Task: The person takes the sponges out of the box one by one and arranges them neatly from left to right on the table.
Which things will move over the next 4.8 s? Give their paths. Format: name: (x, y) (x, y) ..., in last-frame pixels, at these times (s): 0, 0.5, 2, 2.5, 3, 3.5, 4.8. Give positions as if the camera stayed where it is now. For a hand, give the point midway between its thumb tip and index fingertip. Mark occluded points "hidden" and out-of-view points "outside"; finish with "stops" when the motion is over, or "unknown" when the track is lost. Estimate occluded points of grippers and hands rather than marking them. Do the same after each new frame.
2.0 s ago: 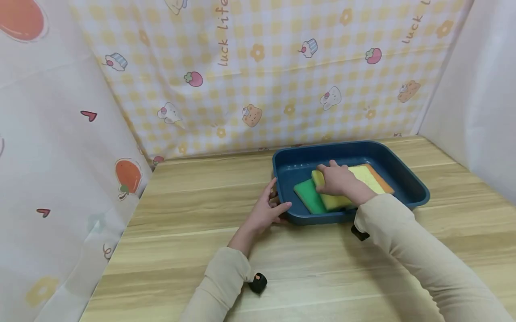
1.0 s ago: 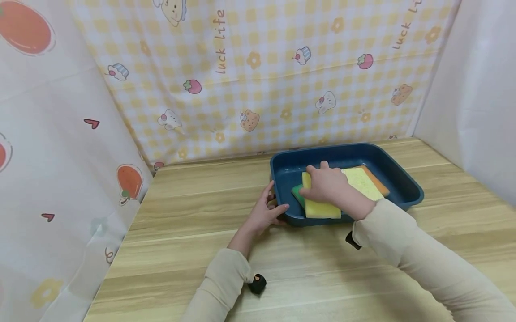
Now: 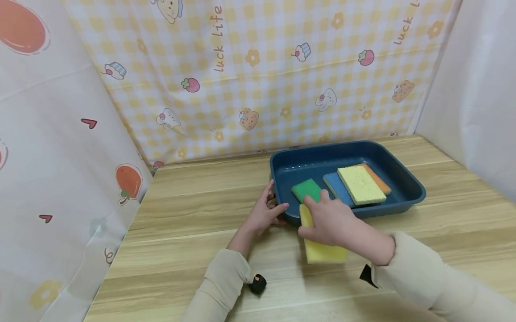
bright yellow sponge: (322, 234) (322, 255) (320, 270) stops
right hand: (301, 216) (299, 235) (296, 254) (300, 252) (310, 222) (325, 178) (345, 169)

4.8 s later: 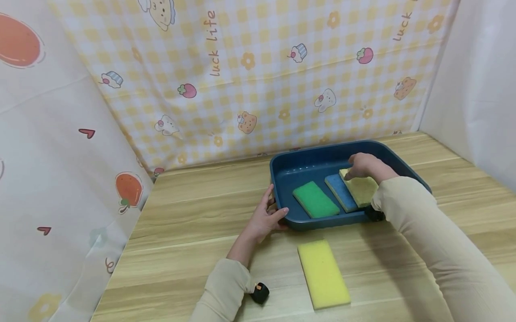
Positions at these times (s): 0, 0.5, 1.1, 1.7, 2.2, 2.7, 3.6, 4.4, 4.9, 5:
pale yellow glittery sponge: (362, 187) (362, 187) (363, 184) (365, 183) (368, 186) (368, 197) (365, 223) (373, 259) (368, 270) (366, 270)
right hand: (346, 171) (347, 176) (347, 172) (348, 168) (346, 170) (344, 181) (340, 206) (345, 239) (342, 254) (341, 253)

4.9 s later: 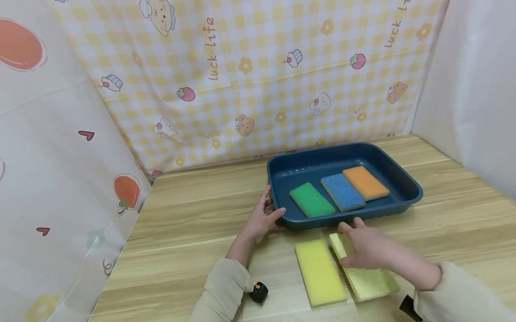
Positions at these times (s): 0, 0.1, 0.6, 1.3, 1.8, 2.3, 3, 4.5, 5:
green-topped sponge: (312, 200) (312, 200) (312, 200) (312, 200) (312, 200) (312, 200) (312, 203) (348, 191) (374, 210)
right hand: (338, 251) (336, 251) (333, 249) (333, 249) (328, 219) (303, 182) (294, 189) (323, 176) (346, 194)

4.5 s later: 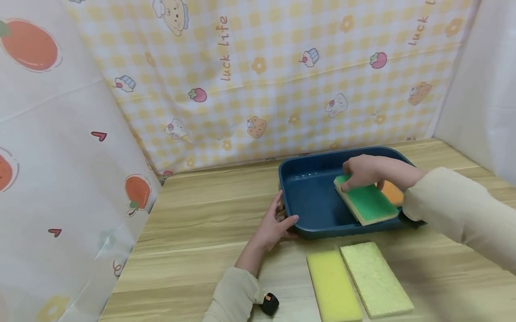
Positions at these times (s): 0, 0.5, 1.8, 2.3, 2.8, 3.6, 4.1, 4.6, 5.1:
green-topped sponge: (366, 199) (395, 221) (429, 274) (421, 273) stops
right hand: (339, 183) (364, 203) (398, 249) (393, 249) unknown

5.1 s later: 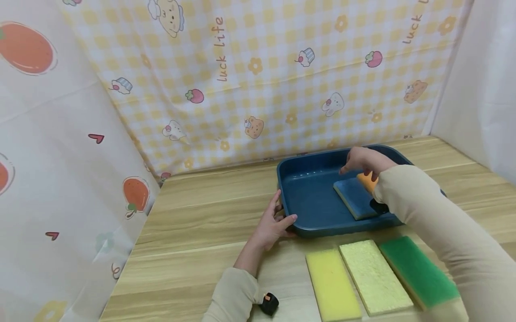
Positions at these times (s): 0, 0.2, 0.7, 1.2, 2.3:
blue-topped sponge: (356, 198) (356, 198) (354, 198) (354, 200) (387, 194)
right hand: (341, 170) (341, 174) (339, 181) (339, 187) (366, 177)

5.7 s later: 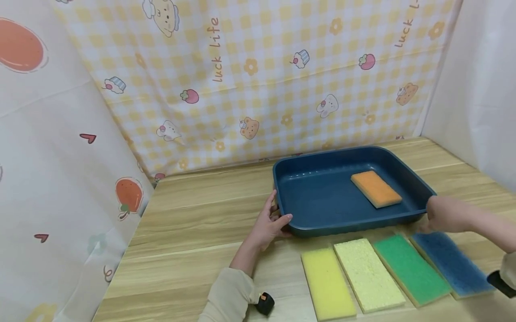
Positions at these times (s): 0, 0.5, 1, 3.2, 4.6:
orange-topped sponge: (376, 189) (376, 189) (376, 189) (371, 184) (431, 194)

